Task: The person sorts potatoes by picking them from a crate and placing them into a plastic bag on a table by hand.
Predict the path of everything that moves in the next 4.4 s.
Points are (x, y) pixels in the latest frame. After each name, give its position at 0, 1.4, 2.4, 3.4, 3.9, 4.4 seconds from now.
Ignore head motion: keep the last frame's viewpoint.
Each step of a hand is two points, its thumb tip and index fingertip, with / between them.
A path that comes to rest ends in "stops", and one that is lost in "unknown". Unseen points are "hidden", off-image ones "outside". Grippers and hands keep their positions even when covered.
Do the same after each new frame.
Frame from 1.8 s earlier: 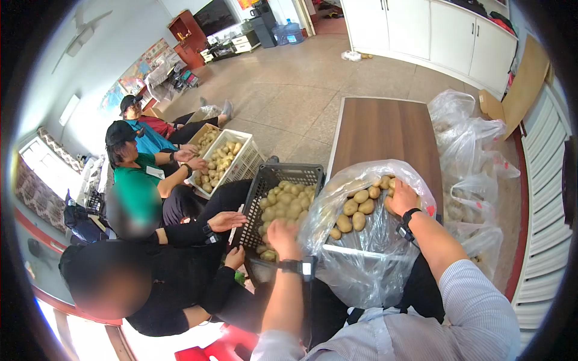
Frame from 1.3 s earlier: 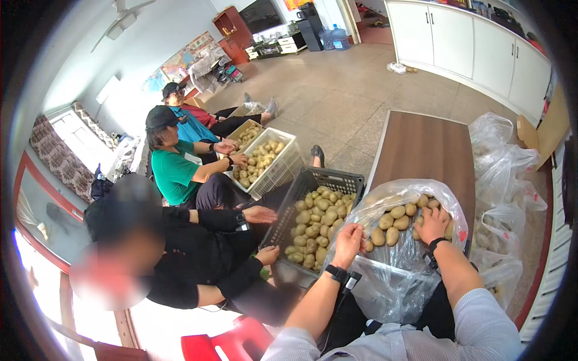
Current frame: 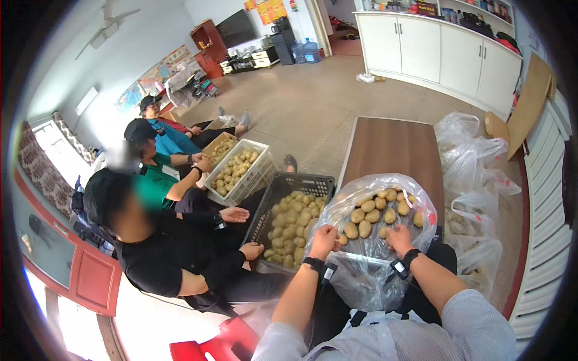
yellow-brown potato: (385, 232) (305, 224) hidden hidden hidden hidden
oval yellow potato: (365, 229) (365, 229) (365, 226) (351, 238) (336, 239) (310, 228)
oval yellow potato: (389, 216) (389, 216) (389, 216) (389, 216) (389, 216) (366, 231)
left hand: (336, 229)/(337, 231) (294, 223)/(300, 222) (299, 223)/(303, 224) (331, 228)/(332, 231) (333, 229)/(338, 232) (301, 222)/(309, 222)
right hand: (389, 229)/(395, 226) (368, 244)/(368, 232) (359, 243)/(354, 235) (350, 245)/(349, 233) (344, 237)/(344, 238) (373, 244)/(370, 234)

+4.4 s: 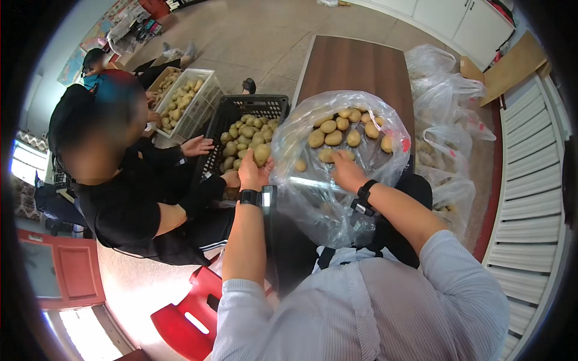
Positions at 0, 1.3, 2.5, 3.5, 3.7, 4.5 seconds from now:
oval yellow potato: (262, 154) (244, 168) hidden hidden hidden hidden
oval yellow potato: (328, 156) hidden (325, 167) (265, 154) (256, 158) (246, 166)
left hand: (251, 148)/(260, 148) (250, 163)/(244, 165) (279, 151)/(283, 154) (250, 151)/(256, 151) (245, 154)/(251, 155) (248, 162)/(242, 161)
right hand: (337, 170)/(333, 159) (332, 180)/(324, 174) (313, 171)/(313, 168) (376, 143)/(382, 138) (379, 141)/(386, 134) (367, 158)/(368, 148)

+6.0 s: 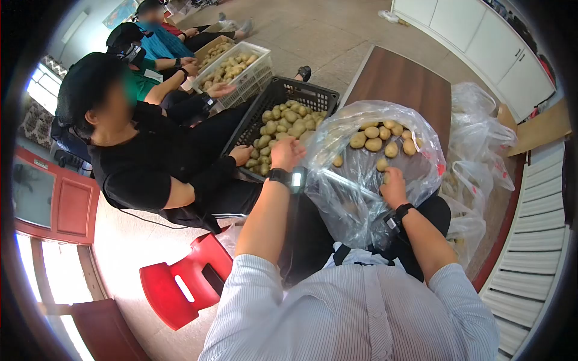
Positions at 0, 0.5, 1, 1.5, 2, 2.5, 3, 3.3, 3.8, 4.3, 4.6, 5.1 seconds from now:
large pale potato: (387, 178) (359, 156) (323, 144) (288, 136) hidden hidden hidden hidden hidden hidden hidden hidden
yellow-brown potato: (338, 161) (338, 161) (338, 161) (338, 161) (344, 166) (351, 172) (358, 178) (362, 174) (368, 167) (339, 161) (322, 144) (287, 142)
left hand: (289, 137)/(293, 138) (308, 136)/(312, 141) (317, 132)/(327, 143) (276, 134)/(286, 138) (328, 143)/(332, 151) (323, 148)/(322, 151) (324, 144)/(323, 148) (332, 148)/(332, 151) (338, 152)/(338, 156) (340, 143)/(346, 154) (319, 132)/(328, 140) (281, 135)/(287, 135)
right hand: (385, 185)/(387, 169) (358, 154)/(359, 150) (331, 141)/(330, 144) (348, 162)/(351, 149) (324, 155)/(321, 145) (330, 162)/(330, 153) (362, 181)/(358, 168) (368, 185)/(363, 177) (366, 173)/(367, 163) (345, 155)/(342, 151) (355, 166)/(358, 155) (367, 168)/(360, 158)

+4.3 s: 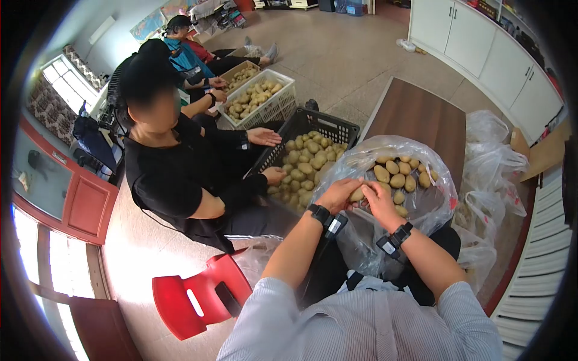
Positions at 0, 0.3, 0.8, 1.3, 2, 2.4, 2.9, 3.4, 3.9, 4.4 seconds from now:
yellow-brown potato: (358, 193) (343, 177) (310, 173) hidden hidden hidden hidden hidden hidden hidden
large oval potato: (383, 189) (378, 189) (379, 188) (379, 197) (378, 205) (379, 205) (380, 200) (357, 187) (346, 184) (309, 171)
left hand: (360, 178)/(364, 188) (341, 166)/(348, 173) (305, 166)/(309, 167) (300, 169)/(306, 173) (301, 168)/(305, 173) (302, 168)/(305, 171) (324, 167)/(327, 170) (343, 172)/(345, 175) (344, 170)/(349, 176) (300, 162)/(311, 166)
right hand: (364, 188)/(361, 185) (373, 199)/(376, 188) (383, 201)/(378, 191) (382, 205)/(379, 199) (382, 211)/(380, 205) (382, 216)/(382, 207) (376, 208)/(382, 194) (358, 188)/(360, 187) (357, 184)/(357, 185) (397, 209)/(399, 197)

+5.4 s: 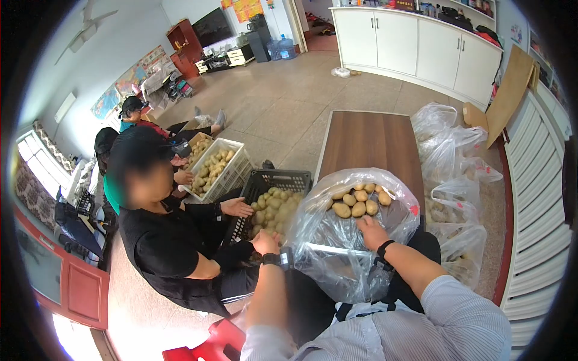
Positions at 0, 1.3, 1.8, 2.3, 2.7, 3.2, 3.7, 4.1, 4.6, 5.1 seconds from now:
small yellow potato: (363, 221) (313, 234) (286, 226) (271, 233) hidden hidden hidden hidden hidden hidden
small yellow potato: (372, 234) (372, 234) hidden hidden hidden (367, 237) (327, 229) (309, 228) (276, 226) hidden
left hand: (262, 229)/(266, 229) (310, 222)/(315, 226) (283, 219)/(287, 220) (262, 227)/(268, 226) (261, 229)/(267, 229) (262, 232)/(265, 229) (288, 218)/(294, 221) (304, 219)/(312, 221) (271, 225)/(274, 221) (269, 227)/(268, 223)
right hand: (366, 233)/(359, 223) (314, 236)/(316, 229) (360, 235)/(357, 228) (372, 235)/(372, 231) (370, 233)/(370, 226) (363, 235)/(365, 233) (326, 230)/(326, 224) (314, 224)/(311, 222) (350, 216)/(352, 202) (349, 211)/(350, 194)

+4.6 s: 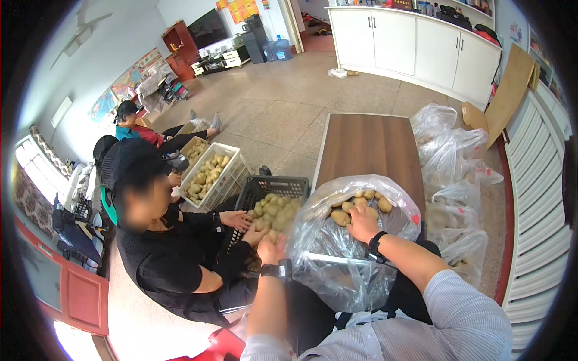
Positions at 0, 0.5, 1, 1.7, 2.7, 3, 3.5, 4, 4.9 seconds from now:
oblong yellow potato: (340, 218) (341, 216) (339, 218) (333, 235) hidden hidden (330, 238) (317, 240) (275, 236)
left hand: (268, 235)/(271, 231) (266, 237)/(265, 233) (274, 229)/(271, 227) (278, 229)/(275, 226) (287, 231)/(286, 229) (292, 232)/(292, 230) (307, 234)/(308, 233) (312, 234)/(317, 236) (266, 234)/(273, 232)
right hand: (349, 226)/(352, 212) (348, 220)/(349, 202) (342, 223)/(342, 206) (339, 241)/(335, 228) (348, 251)/(341, 245) (351, 252)/(348, 246) (329, 241)/(335, 240) (327, 237)/(326, 236) (365, 242)/(361, 236)

